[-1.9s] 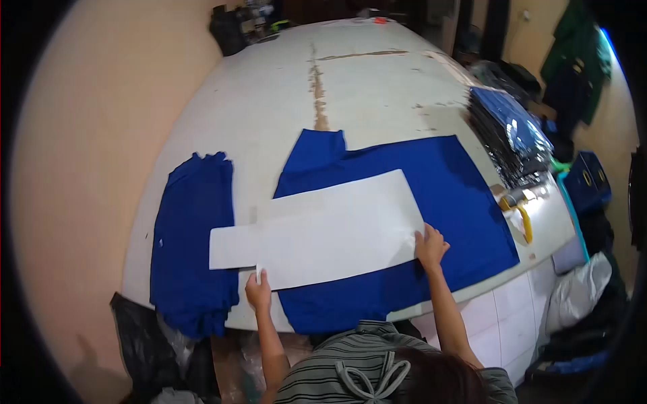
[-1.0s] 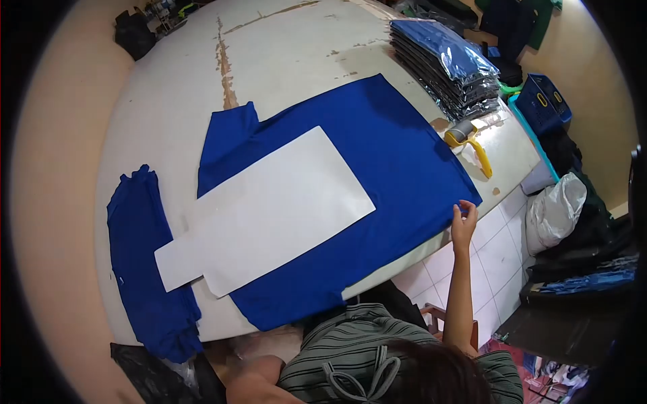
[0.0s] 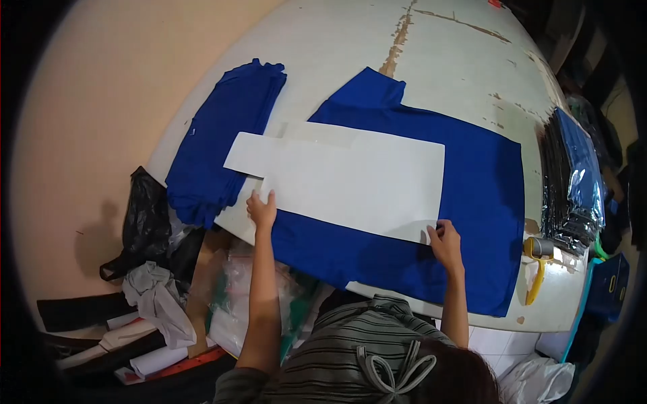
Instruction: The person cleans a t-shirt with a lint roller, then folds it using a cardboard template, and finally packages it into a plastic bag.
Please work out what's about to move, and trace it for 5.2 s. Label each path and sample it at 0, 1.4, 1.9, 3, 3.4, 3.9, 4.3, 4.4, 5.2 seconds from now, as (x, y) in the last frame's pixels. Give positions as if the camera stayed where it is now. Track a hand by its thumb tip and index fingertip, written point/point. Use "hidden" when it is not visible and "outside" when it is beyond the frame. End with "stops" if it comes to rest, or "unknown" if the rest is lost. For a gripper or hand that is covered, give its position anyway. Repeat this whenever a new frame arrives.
blue t-shirt: (450, 207) (445, 212) (449, 182) (427, 157) (402, 175) (388, 169) (382, 172) (391, 171) (407, 196)
white cardboard folding template: (346, 180) (271, 153) (271, 153) (271, 153) (271, 153) (271, 153) (271, 153) (271, 153) (273, 159)
left hand: (273, 194)/(254, 190) (258, 258)/(261, 250) (310, 141)/(321, 136) (365, 86)/(364, 82) (293, 147)/(300, 135) (311, 177)/(306, 165) (300, 183)/(295, 178) (302, 173)/(298, 168) (264, 180)/(263, 181)
right hand: (431, 229)/(442, 222) (531, 292)/(528, 296) (530, 222)/(522, 224) (518, 146)/(518, 138) (530, 203)/(532, 196) (346, 196)/(348, 178) (354, 193)/(356, 184) (356, 185)/(360, 180) (456, 188)/(468, 180)

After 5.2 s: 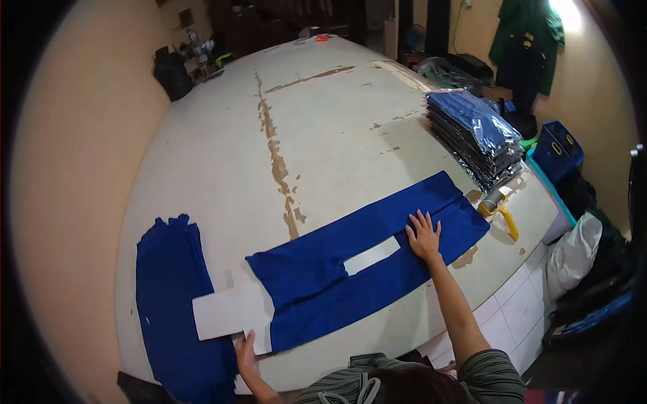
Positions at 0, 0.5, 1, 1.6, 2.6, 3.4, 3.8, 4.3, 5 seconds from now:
blue t-shirt: (369, 268) (369, 268) (369, 268) (391, 253) (339, 264) (321, 282) (309, 287) (371, 271) (370, 257)
white cardboard folding template: (241, 311) (136, 296) (270, 118) (370, 147) (351, 152) stops
left hand: (250, 335)/(249, 336) (58, 336)/(53, 325) (219, 177)/(208, 176) (373, 160)/(360, 148) (284, 284)/(287, 279) (257, 260)/(255, 253) (239, 273)/(243, 271) (283, 221)/(286, 218) (320, 399)/(318, 397)

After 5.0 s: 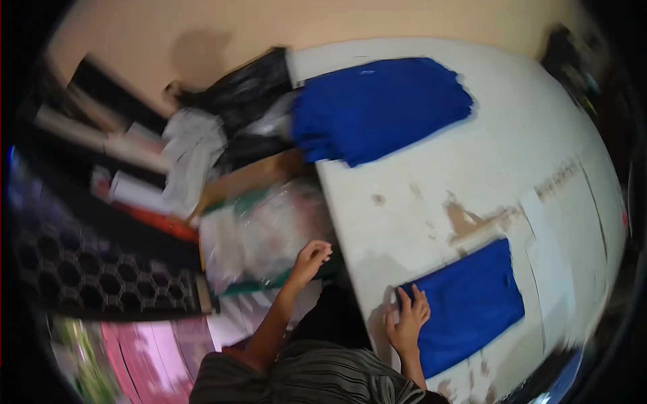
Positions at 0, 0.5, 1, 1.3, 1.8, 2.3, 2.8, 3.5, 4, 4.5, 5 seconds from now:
clear plastic zip bag: (283, 227) (283, 227) (280, 220) (271, 213) (296, 228) (410, 191) (428, 207) (433, 198) (435, 205) (431, 204) (419, 204)
left hand: (328, 249)/(329, 247) (273, 248)/(268, 244) (291, 237)/(277, 231) (270, 224)/(267, 226) (261, 251)/(257, 245) (443, 232)/(450, 207) (425, 257)/(426, 256) (417, 258)/(439, 242) (421, 284)/(445, 270) (399, 274)/(410, 262) (403, 255)/(395, 253)
right hand: (389, 312)/(401, 292) (345, 238)/(357, 223) (349, 234)/(363, 220) (348, 230)/(363, 220) (346, 264)/(353, 250) (435, 272)/(427, 270) (437, 276)/(432, 276) (409, 312)/(417, 303) (423, 296)/(431, 286) (418, 296)/(427, 283) (426, 299)/(433, 290)

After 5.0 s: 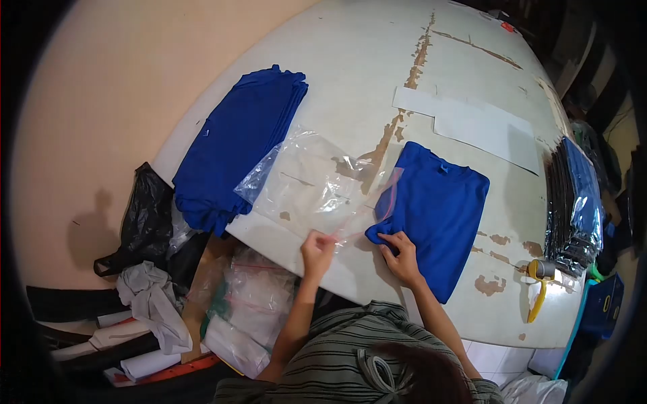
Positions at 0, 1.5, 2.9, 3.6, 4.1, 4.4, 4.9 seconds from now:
blue t-shirt: (435, 217) (432, 206) (422, 209) (409, 211) (395, 212) (397, 211) (381, 227)
clear plastic zip bag: (315, 190) (285, 189) (287, 197) (279, 208) (275, 210) (277, 203) (374, 131)
left hand: (333, 236)/(328, 240) (345, 241)/(342, 234) (352, 257)/(353, 228) (351, 258)/(347, 233) (346, 265)/(342, 237) (348, 267)/(344, 243) (342, 186)/(352, 176)
right hand: (384, 247)/(381, 237) (403, 216)/(401, 206) (402, 273)/(390, 253) (372, 254)/(373, 247) (352, 244)/(348, 241) (438, 189)/(442, 181) (400, 279)/(413, 270)

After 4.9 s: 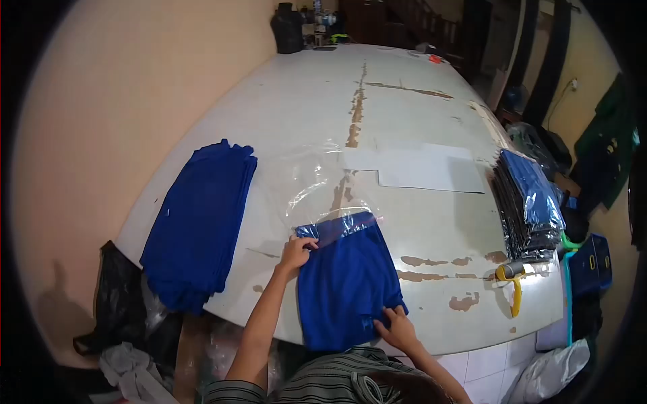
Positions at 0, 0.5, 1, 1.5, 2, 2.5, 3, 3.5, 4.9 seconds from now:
blue t-shirt: (349, 281) (348, 282) (348, 282) (348, 282) (346, 283) (335, 258) (310, 229) (366, 259) (388, 253)
clear plastic zip bag: (326, 197) (324, 193) (335, 197) (338, 224) (341, 222) (322, 209) (300, 202) (359, 235) (396, 251)
left hand: (306, 252)/(313, 241) (288, 236)/(283, 232) (294, 241)/(293, 241) (295, 274)/(295, 273) (310, 266)/(306, 264) (315, 264)/(311, 258) (301, 264)/(300, 263) (353, 293)/(350, 283) (374, 305)/(373, 302)
right hand: (379, 321)/(388, 311) (388, 219)/(393, 222) (394, 232)/(393, 235) (401, 256)/(401, 260) (337, 286)/(338, 268) (310, 242)/(313, 225) (289, 209)/(291, 198) (350, 240)/(355, 224) (381, 245)/(402, 227)

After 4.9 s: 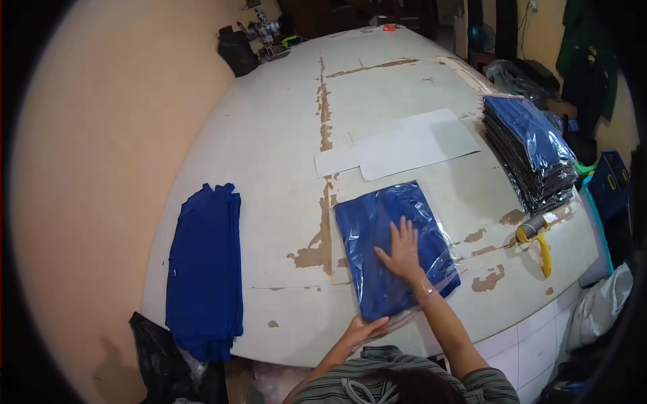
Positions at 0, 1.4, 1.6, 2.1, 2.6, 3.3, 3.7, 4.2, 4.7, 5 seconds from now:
blue t-shirt: (394, 249) (400, 257) (390, 264) (381, 277) (381, 285) (381, 290) (385, 296) (392, 298) (411, 297) (415, 285)
clear plastic zip bag: (394, 252) (404, 272) (389, 280) (374, 296) (372, 304) (371, 312) (375, 317) (385, 318) (416, 317) (426, 301)
left hand: (385, 317)/(385, 312) (356, 328)/(358, 335) (323, 321)/(330, 326) (371, 369)/(373, 365) (375, 371)/(378, 372) (362, 366)/(363, 365) (336, 358)/(338, 357) (319, 360)/(324, 362) (369, 312)/(367, 304) (366, 299)/(358, 286)
right hand: (378, 250)/(396, 224) (470, 305)/(467, 314) (445, 334)/(441, 340) (385, 369)/(384, 375) (382, 375)/(381, 381) (394, 382)/(397, 387) (417, 384)/(420, 388) (450, 369)/(450, 373) (432, 359)/(433, 348) (444, 349)/(445, 339)

